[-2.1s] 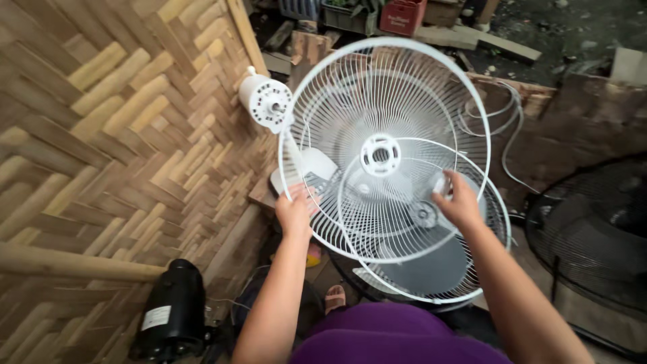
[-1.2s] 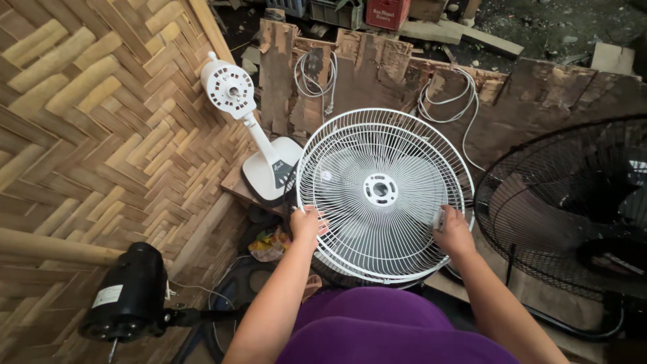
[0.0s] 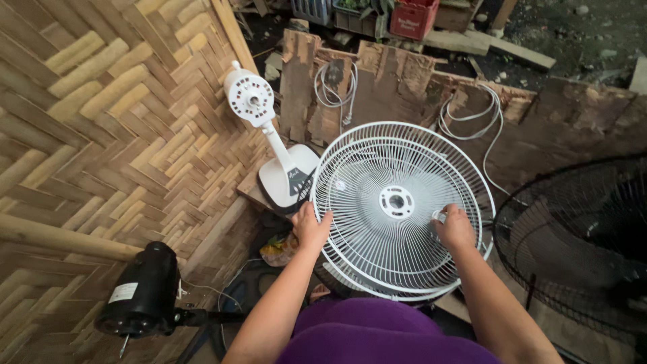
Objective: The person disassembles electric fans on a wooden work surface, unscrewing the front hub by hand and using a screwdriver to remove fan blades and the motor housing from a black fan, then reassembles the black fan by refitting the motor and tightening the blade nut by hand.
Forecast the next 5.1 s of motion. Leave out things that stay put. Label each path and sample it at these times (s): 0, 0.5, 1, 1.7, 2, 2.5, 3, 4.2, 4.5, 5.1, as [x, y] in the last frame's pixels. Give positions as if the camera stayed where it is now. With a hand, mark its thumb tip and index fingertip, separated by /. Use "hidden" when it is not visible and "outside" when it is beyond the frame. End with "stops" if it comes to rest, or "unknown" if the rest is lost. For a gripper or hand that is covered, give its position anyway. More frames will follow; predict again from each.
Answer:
white rear fan grille: [397, 201] [337, 160] [312, 114] [255, 111] [255, 111] [234, 114] [269, 125] [261, 127] stops
white plastic locking ring: [440, 216] [420, 167] [309, 120] stops
black and yellow screwdriver: hidden hidden hidden hidden [328, 211] [328, 211] [328, 211] [327, 231] [323, 245] [380, 255]
left hand: [331, 213]/[314, 201] [279, 176]/[272, 169] [263, 126]/[259, 123] [188, 118]/[187, 115] [120, 100]/[118, 86] [196, 164]/[196, 161] [212, 164]/[213, 158] [195, 152]/[197, 141] [188, 160]/[190, 150] [249, 181]/[252, 168]
right hand: [431, 220]/[445, 208] [372, 165]/[386, 151] [315, 135]/[322, 127] [218, 120]/[230, 116] [192, 118]/[207, 113] [271, 173]/[287, 178] [275, 179]/[319, 182] [310, 243]/[315, 233] [303, 252]/[310, 247] [363, 260]/[368, 247]

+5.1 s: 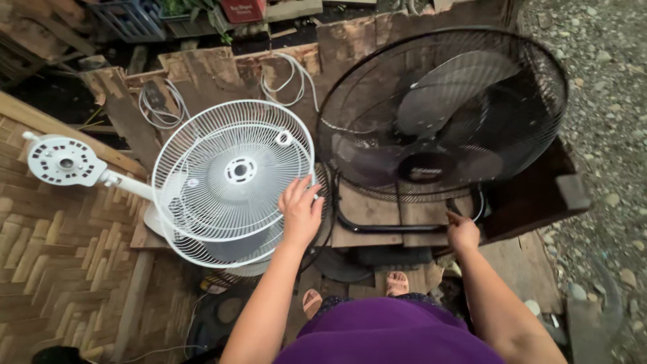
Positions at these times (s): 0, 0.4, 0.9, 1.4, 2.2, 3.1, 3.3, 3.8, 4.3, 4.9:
black and yellow screwdriver: [452, 206] [479, 189] [485, 176] [422, 171] stops
black front fan grille with logo: [433, 136] [433, 136] [433, 136] [433, 136] [457, 98] [436, 105] [444, 104] [447, 105] [445, 109] [440, 113]
left hand: [322, 201]/[319, 187] [378, 169]/[370, 150] [390, 155]/[380, 139] [355, 121]/[350, 113] [349, 64]/[346, 80] [353, 39]/[346, 33] [401, 27]/[395, 6] [410, 30]/[404, 10] [417, 45]/[402, 21] [427, 50]/[405, 25]
right hand: [452, 217]/[447, 205] [487, 204]/[482, 186] [499, 176]/[494, 168] [525, 157]/[528, 142] [608, 53]/[587, 48] [603, 52]/[580, 55] [593, 53]/[582, 53] [619, 49]/[608, 61] [604, 87]/[568, 88] [515, 142]/[496, 144]

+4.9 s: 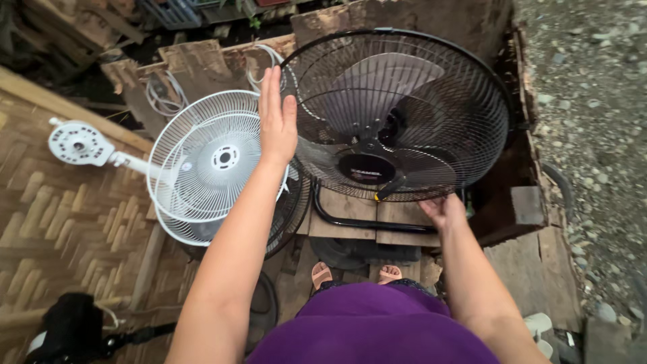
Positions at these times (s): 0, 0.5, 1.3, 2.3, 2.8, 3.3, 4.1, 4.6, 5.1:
black front fan grille with logo: [379, 136] [380, 135] [389, 132] [381, 134] [372, 133] [376, 122] [358, 134] [252, 120] [197, 160]
left hand: [291, 97]/[275, 70] [293, 89]/[279, 61] [300, 164]/[325, 168] [306, 161]/[312, 160] [254, 134]/[266, 124] [255, 102]/[257, 98] [216, 119]/[229, 116] [56, 134]/[72, 121] [41, 200]/[72, 180]
right hand: [446, 175]/[430, 174] [437, 169]/[431, 166] [501, 147]/[483, 144] [462, 133]/[454, 120] [484, 131]/[477, 133] [492, 119]/[490, 103] [486, 125]/[490, 122] [343, 106]/[346, 112] [227, 107]/[222, 111]

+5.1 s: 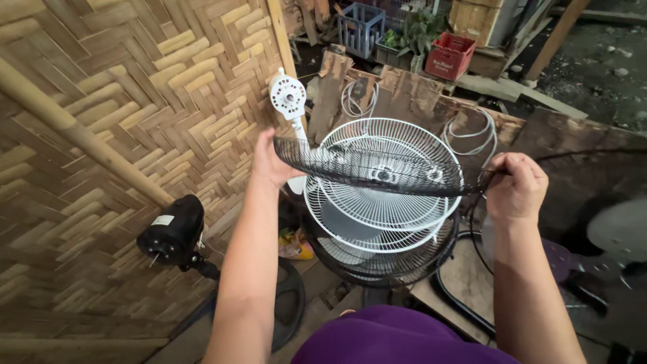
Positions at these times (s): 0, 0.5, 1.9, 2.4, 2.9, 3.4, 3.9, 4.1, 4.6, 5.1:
black and yellow screwdriver: [513, 306] [513, 306] [513, 306] [516, 298] [535, 331] [563, 328] outside outside outside outside
black front fan grille with logo: [379, 172] [360, 162] [369, 174] stops
three-blade metal fan propeller: [598, 263] [598, 263] [598, 263] [598, 263] [598, 263] [563, 252] [564, 253] [568, 259] [571, 252] [550, 246]
left hand: [271, 128]/[297, 127] [278, 138]/[285, 133] [323, 174]/[306, 158] [404, 238]/[404, 218] [481, 249]/[488, 239] [567, 248]/[565, 239] [569, 245]/[562, 242] [579, 247]/[582, 243] [558, 254]/[589, 237] [532, 257]/[516, 257]
right hand: [512, 161]/[504, 161] [405, 189]/[401, 190] [428, 240]/[431, 237] [492, 301]/[495, 278] [539, 334]/[528, 320] [576, 332]/[591, 317] outside outside outside outside

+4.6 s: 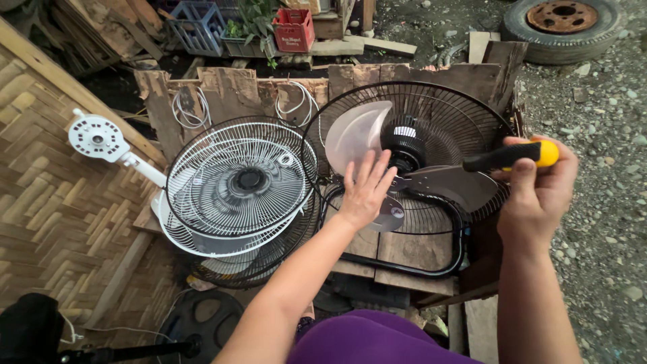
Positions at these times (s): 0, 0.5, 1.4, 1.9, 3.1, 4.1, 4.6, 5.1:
black and yellow screwdriver: [495, 159] [478, 133] [495, 127] [504, 116] [500, 101] [479, 107] [463, 106] [469, 111]
left hand: [381, 193]/[390, 171] [380, 198]/[372, 203] [393, 183]/[385, 185] [394, 179]/[401, 171] [397, 179]/[404, 172] [395, 176]/[403, 176] [392, 176]/[400, 177] [396, 191]/[399, 179]
right hand: [527, 158]/[538, 145] [496, 128]/[508, 116] [517, 122]/[528, 115] [526, 114]/[533, 110] [507, 94]/[527, 87] [483, 85]/[507, 80] [464, 93]/[487, 81] [485, 93]/[510, 71]

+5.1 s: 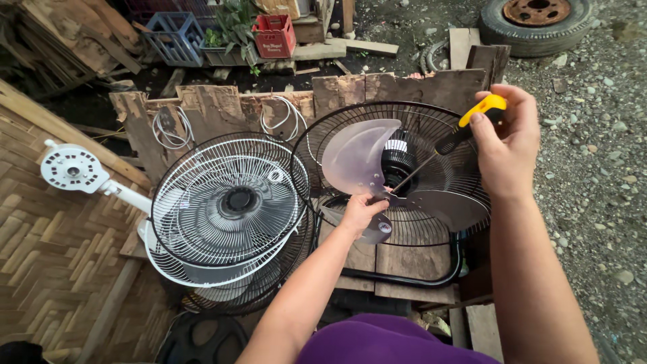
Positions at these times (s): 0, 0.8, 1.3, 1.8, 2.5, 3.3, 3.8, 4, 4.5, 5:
black and yellow screwdriver: [457, 136] [461, 135] [469, 137] [466, 132] [466, 126] [452, 126] [450, 139] [439, 138] [306, 139] [282, 108]
three-blade metal fan propeller: [383, 199] [384, 201] [381, 198] [383, 196] [383, 192] [376, 192] [371, 203] [355, 205] [251, 204] [173, 167]
left hand: [387, 204]/[390, 192] [388, 204]/[390, 196] [385, 201]/[387, 193] [387, 200]/[387, 191] [388, 197]/[386, 187] [379, 196]/[379, 194] [374, 207]/[376, 199] [358, 208]/[360, 197] [253, 206]/[256, 196] [170, 167]/[177, 170]
right hand: [471, 111]/[495, 88] [473, 121]/[499, 91] [484, 127]/[507, 96] [478, 124]/[504, 90] [471, 112]/[496, 84] [461, 112]/[481, 79] [462, 127]/[483, 97] [461, 129]/[482, 98] [321, 127]/[337, 104] [293, 104]/[309, 89]

